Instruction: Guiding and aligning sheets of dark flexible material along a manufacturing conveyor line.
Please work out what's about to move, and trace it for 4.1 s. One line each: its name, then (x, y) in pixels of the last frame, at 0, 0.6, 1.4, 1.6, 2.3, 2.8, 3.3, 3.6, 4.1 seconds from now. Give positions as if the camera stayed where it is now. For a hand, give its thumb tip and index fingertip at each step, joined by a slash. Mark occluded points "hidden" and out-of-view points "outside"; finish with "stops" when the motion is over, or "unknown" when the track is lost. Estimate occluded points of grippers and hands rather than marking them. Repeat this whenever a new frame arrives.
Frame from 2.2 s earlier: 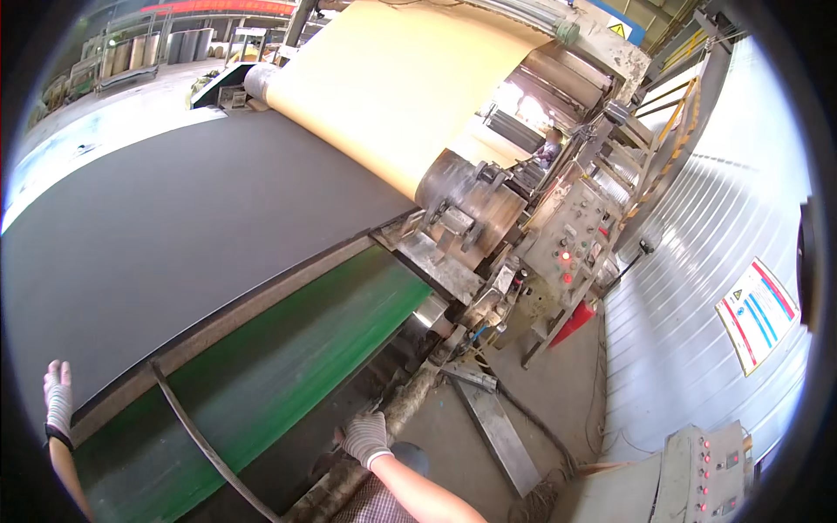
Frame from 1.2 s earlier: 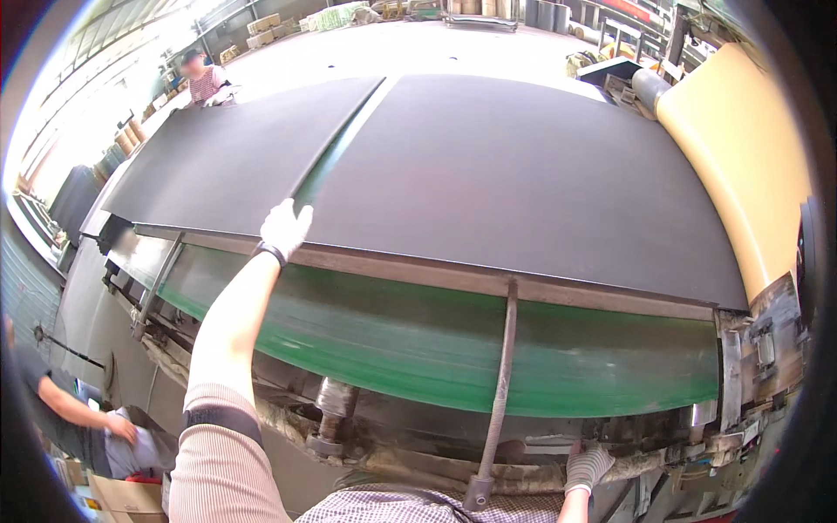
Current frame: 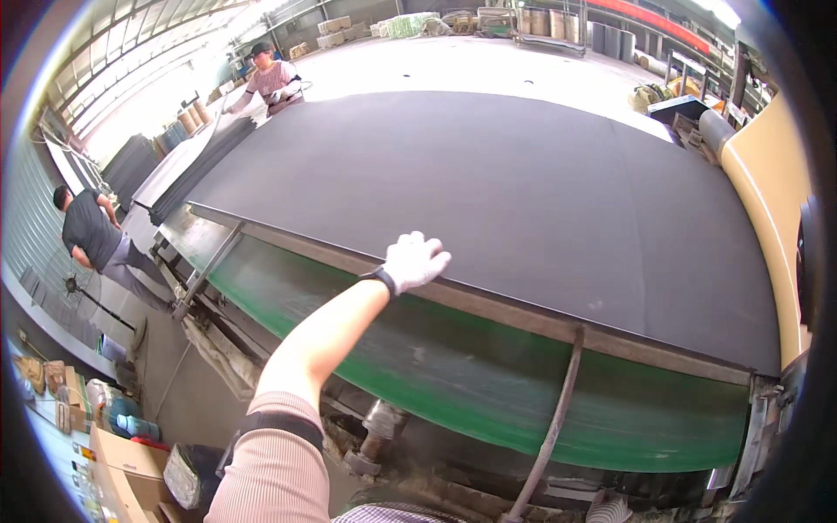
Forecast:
dark grey flexible sheet: (418, 183) (516, 191) (500, 199) (495, 194) (550, 198) (601, 215) stops
dark grey flexible sheet: hidden hidden (239, 146) (239, 146) (239, 146) (320, 159) (396, 171) (451, 181) (491, 177)
left hand: (446, 257)/(436, 249) (407, 216)/(399, 209) (529, 306)/(523, 283) (456, 256)/(436, 252) (552, 298)/(538, 284) (412, 229)/(398, 221) (475, 262)/(461, 254) (506, 263)/(505, 249) (459, 266)/(456, 262)

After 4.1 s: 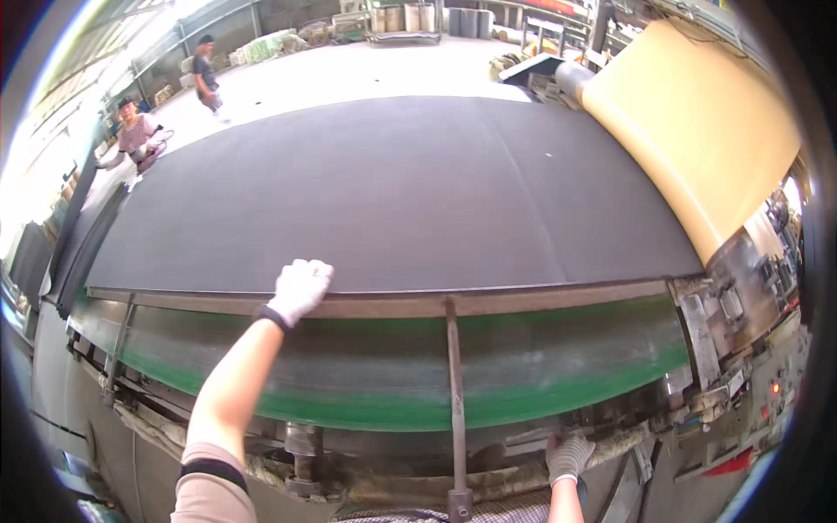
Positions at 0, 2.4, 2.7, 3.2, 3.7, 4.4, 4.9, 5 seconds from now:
dark grey flexible sheet: (320, 190) (497, 196) (497, 196) (497, 196) (497, 196) (497, 196) hidden hidden
dark grey flexible sheet: hidden (182, 200) (197, 198) (271, 195) (339, 190) (413, 187) (488, 198) (502, 203)
left hand: (326, 278)/(324, 275) (297, 258)/(279, 244) (248, 266)/(232, 258) (340, 269)/(325, 270) (290, 278)/(282, 276) (256, 270)/(252, 265) (367, 281)/(361, 271) (376, 272)/(380, 259)
right hand: (553, 433)/(569, 436) (546, 438)/(555, 442) (549, 437)/(559, 441) (552, 436)/(561, 443) (548, 438)/(556, 444) stops

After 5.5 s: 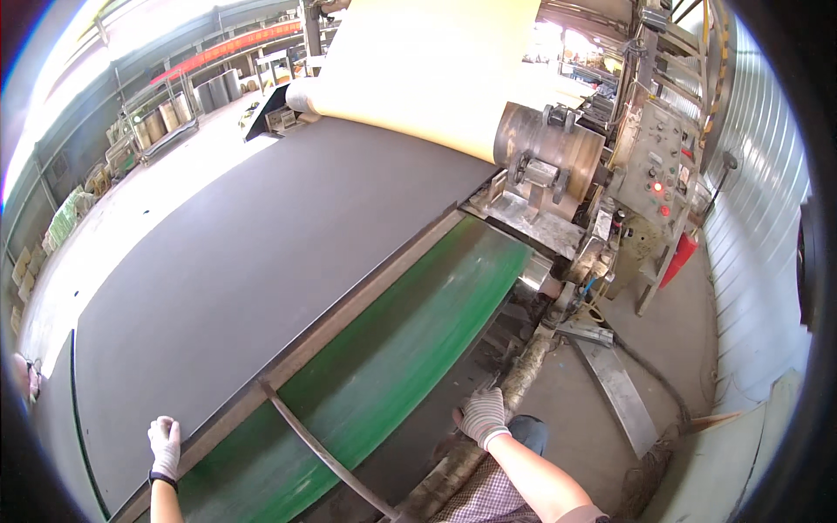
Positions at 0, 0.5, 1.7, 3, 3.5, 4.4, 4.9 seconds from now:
dark grey flexible sheet: (262, 255) (248, 267) (284, 239) (284, 239) hidden hidden hidden
dark grey flexible sheet: (59, 425) (59, 425) (80, 418) (235, 274) (272, 262) (198, 303) (153, 332)
left hand: (172, 427)/(168, 425) (220, 375)/(215, 362) (207, 398)/(204, 388) (162, 432)/(158, 434) (187, 377)/(193, 375) (239, 373)/(236, 369) (153, 424)/(141, 422)
right hand: (455, 410)/(469, 411) (456, 406)/(475, 404) (468, 402)/(481, 399) (456, 408)/(472, 408) (457, 408)/(471, 409) (456, 407)/(480, 403) (471, 399)/(482, 394)

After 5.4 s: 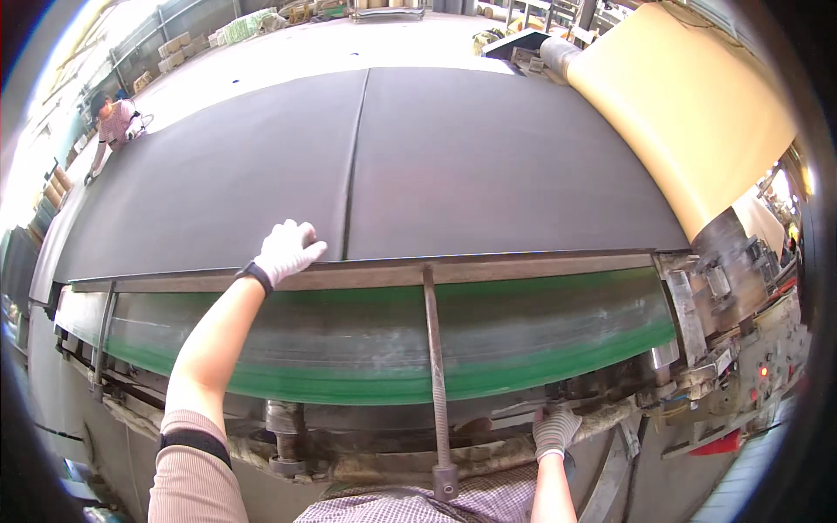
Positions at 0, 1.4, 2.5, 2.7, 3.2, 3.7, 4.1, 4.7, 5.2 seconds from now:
dark grey flexible sheet: (216, 177) (418, 150) (474, 159) (459, 164) (434, 154) (489, 160) stops
dark grey flexible sheet: hidden hidden (190, 150) (190, 150) (190, 150) (164, 183) (238, 176) (396, 162) (468, 156)
left hand: (319, 246)/(306, 241) (243, 236)/(237, 224) (297, 209)/(289, 199) (285, 233)/(275, 235) (384, 243)/(378, 224) (249, 226)/(242, 219) (345, 235)/(333, 234) (355, 194)/(347, 183) (331, 230)/(321, 214)
right hand: (540, 407)/(548, 411) (531, 409)/(536, 418) (529, 406)/(536, 412) (524, 405)/(535, 416) (524, 411)/(533, 411) (530, 409)/(536, 411) (532, 410)/(539, 413) (530, 414)/(535, 419) (524, 413)/(530, 418)

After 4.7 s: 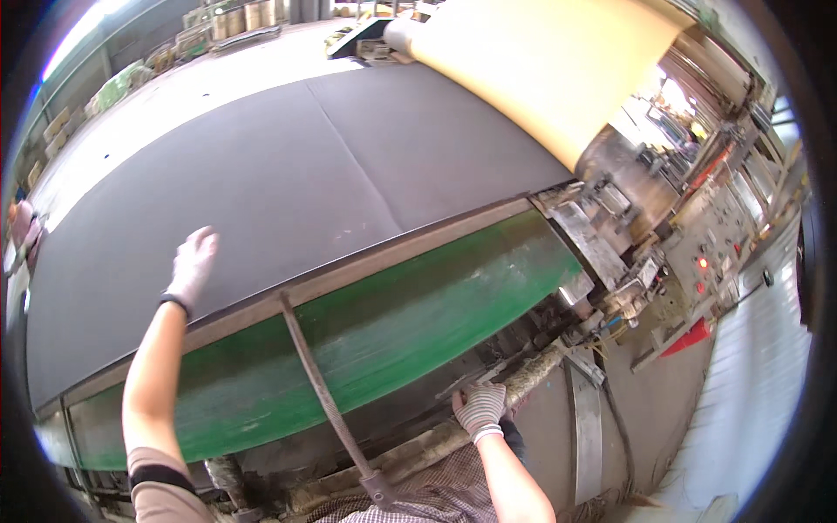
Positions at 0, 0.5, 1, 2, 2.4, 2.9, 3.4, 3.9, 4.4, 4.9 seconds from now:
dark grey flexible sheet: (190, 216) (274, 175) (406, 157) (385, 169) (349, 168) (448, 135) (448, 135) (448, 135) (448, 135) hidden
dark grey flexible sheet: hidden hidden hidden (106, 248) (106, 248) (66, 286) (131, 239) (226, 205) (275, 178) (305, 169)
left hand: (208, 242)/(202, 232) (204, 282)/(192, 269) (261, 244)/(260, 231) (268, 242)/(268, 245) (200, 284)/(187, 287) (188, 280)/(170, 263) (251, 276)/(231, 255) (146, 290)/(132, 280) (227, 282)/(210, 269) (162, 292)/(152, 281)

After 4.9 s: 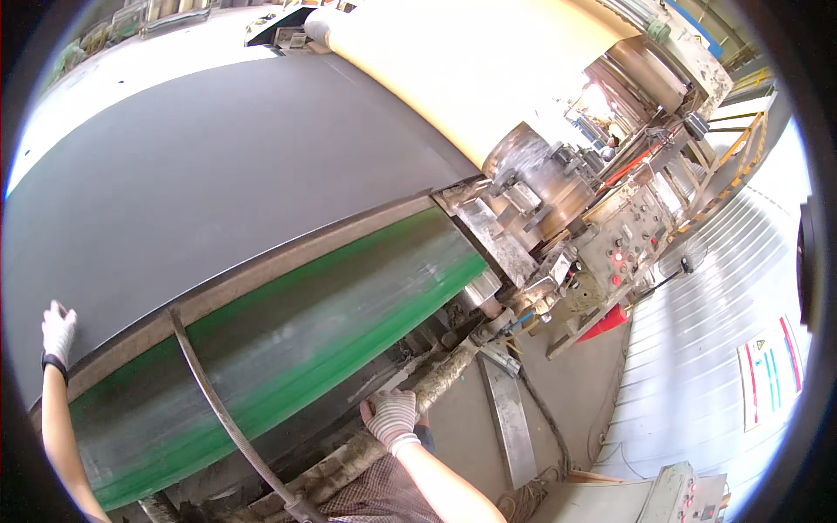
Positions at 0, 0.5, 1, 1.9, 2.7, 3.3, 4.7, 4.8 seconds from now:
dark grey flexible sheet: hidden hidden hidden hidden (99, 204) (179, 182) (221, 167) (198, 168)
left hand: (77, 310)/(68, 299) (156, 276)/(144, 270) (95, 308)/(84, 310) (80, 323)/(65, 311) (62, 331)/(53, 325) (153, 287)/(139, 270) (155, 280)/(144, 256) (125, 285)/(108, 267)

